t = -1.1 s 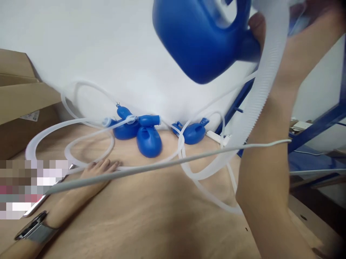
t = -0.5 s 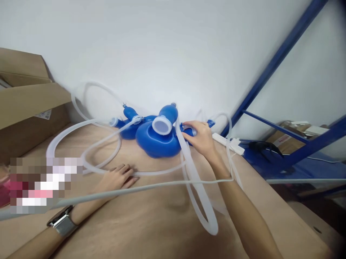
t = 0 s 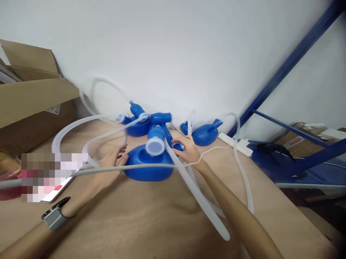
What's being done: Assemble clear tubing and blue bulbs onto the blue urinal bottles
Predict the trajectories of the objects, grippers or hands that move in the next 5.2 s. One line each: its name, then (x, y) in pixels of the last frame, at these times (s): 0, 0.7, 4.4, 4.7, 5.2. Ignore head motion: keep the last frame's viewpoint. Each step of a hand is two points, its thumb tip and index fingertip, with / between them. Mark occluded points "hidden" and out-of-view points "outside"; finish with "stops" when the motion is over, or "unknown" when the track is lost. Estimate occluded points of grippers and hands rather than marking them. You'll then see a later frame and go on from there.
blue urinal bottle: (148, 165) (141, 151) (155, 160) stops
blue bulb funnel: (156, 138) (147, 128) (167, 132) (166, 135) (166, 136)
clear corrugated tube: (225, 235) (164, 231) hidden (134, 231) (163, 228)
white plastic cap with ring: (155, 147) (137, 133) hidden hidden hidden
left hand: (129, 154)/(129, 145) (142, 138)/(138, 126) unknown
right hand: (169, 147)/(170, 142) (156, 131)/(151, 116) (165, 137)/(155, 132) (167, 138)/(156, 137) (167, 142)/(156, 136)

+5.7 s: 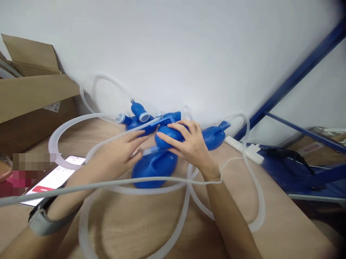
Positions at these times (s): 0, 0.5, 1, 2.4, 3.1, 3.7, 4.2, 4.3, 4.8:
blue urinal bottle: (155, 169) (156, 171) (155, 171) (155, 167) (156, 167) (156, 171) (160, 174) (163, 180) (114, 153)
blue bulb funnel: (169, 137) (166, 138) (166, 140) (168, 131) (146, 147) (145, 143) stops
clear corrugated tube: (159, 252) (122, 245) (152, 255) (117, 232) (117, 232) (117, 232) (126, 230) stops
left hand: (148, 150)/(153, 142) (159, 148)/(152, 144) (158, 152)/(154, 159) (146, 143)/(140, 119) (146, 142)/(139, 133) (153, 167)/(155, 157) (155, 171)/(158, 163) (154, 170)/(158, 160) (107, 147)/(115, 141)
right hand: (167, 145)/(157, 134) (163, 144)/(156, 132) (165, 145)/(154, 141) (164, 142)/(165, 119) (169, 143)/(169, 142) (170, 135)/(165, 134) unknown

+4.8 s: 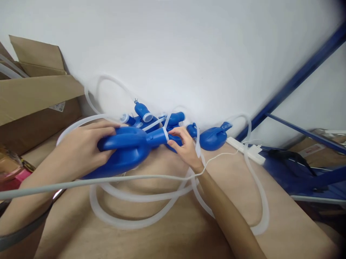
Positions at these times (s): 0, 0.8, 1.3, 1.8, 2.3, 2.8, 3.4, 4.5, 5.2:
blue urinal bottle: (119, 153) (129, 167) (136, 169) (139, 171) (138, 166) (157, 171) (145, 182) stops
blue urinal bottle: (143, 124) (143, 124) (143, 124) (143, 124) (143, 124) (143, 124) (141, 126) (145, 136) (145, 138)
left hand: (114, 146)/(121, 141) (132, 151)/(135, 144) (136, 153)/(140, 148) (130, 155)/(133, 156) (126, 149)/(127, 149) (165, 158)/(157, 152) (139, 118)/(136, 118) (121, 117)/(117, 122) (116, 125)/(107, 131)
right hand: (167, 139)/(167, 136) (172, 138)/(182, 150) (179, 132)/(180, 146) (177, 132)/(183, 145) (186, 129)/(195, 139) (172, 155)/(184, 157) (146, 112)/(149, 109) (150, 135)/(152, 125) (152, 137)/(150, 125)

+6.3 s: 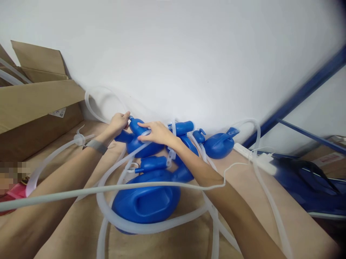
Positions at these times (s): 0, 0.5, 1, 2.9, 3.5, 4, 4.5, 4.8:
blue urinal bottle: (144, 146) (144, 146) (144, 146) (144, 146) (144, 146) (144, 146) (144, 146) (136, 152)
blue bulb funnel: (137, 127) (138, 128) (140, 129) (139, 131) (142, 133) (140, 133) (136, 131) (140, 134)
clear corrugated tube: (90, 109) (89, 109) (90, 109) (82, 111) (45, 147) stops
left hand: (134, 117)/(131, 117) (130, 111)/(128, 119) (136, 130)/(134, 123) (136, 138)/(134, 130) (146, 143)/(148, 124) (145, 142)/(143, 127) (139, 141)/(139, 126) (143, 142)/(142, 128)
right hand: (138, 138)/(136, 123) (140, 138)/(137, 124) (143, 135)/(144, 124) (142, 137)/(141, 125) (144, 134)/(144, 124) (148, 139)/(145, 124) (166, 131)/(158, 125) (149, 147)/(152, 138)

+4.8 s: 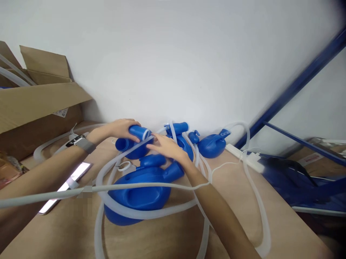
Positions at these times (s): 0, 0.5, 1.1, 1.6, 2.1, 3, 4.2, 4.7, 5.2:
blue urinal bottle: (135, 148) (133, 145) (134, 146) (133, 137) (136, 133) stops
blue bulb funnel: (139, 132) (135, 132) (135, 132) (132, 124) (127, 120) stops
blue urinal bottle: (183, 147) (183, 147) (183, 147) (183, 147) (183, 147) (187, 153) (188, 154) (188, 154) (184, 152)
clear corrugated tube: (102, 190) (102, 190) (102, 190) (102, 190) (104, 193) (102, 202) (96, 201) (94, 208) (116, 151)
left hand: (141, 141)/(141, 128) (136, 139)/(137, 127) (136, 140)/(138, 128) (127, 131)/(133, 117) (165, 130)/(165, 126) (166, 129)/(160, 136) (166, 133)/(166, 127) (163, 135)/(154, 138) (155, 132)/(152, 129)
right hand: (147, 145)/(150, 137) (146, 140)/(153, 143) (143, 139)/(144, 129) (171, 126)/(175, 119) (172, 133)/(181, 124) (169, 135)/(179, 125) (171, 134)/(179, 125) (170, 135)/(179, 126) (176, 134)/(182, 127)

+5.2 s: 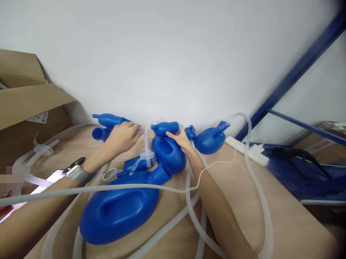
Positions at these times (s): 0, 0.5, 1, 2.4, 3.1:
blue urinal bottle: (169, 153) (169, 154) (171, 155) (169, 156) (160, 153)
blue bulb funnel: (166, 129) (169, 126) (172, 126) (174, 129) (164, 128)
left hand: (142, 131)/(141, 127) (167, 133)/(160, 124) (174, 132)/(165, 125) (173, 137)/(171, 124) (162, 137)/(162, 122)
right hand: (166, 131)/(174, 123) (176, 125)/(173, 126) (176, 132)/(177, 128) (189, 121)/(181, 126) (174, 130)/(176, 132)

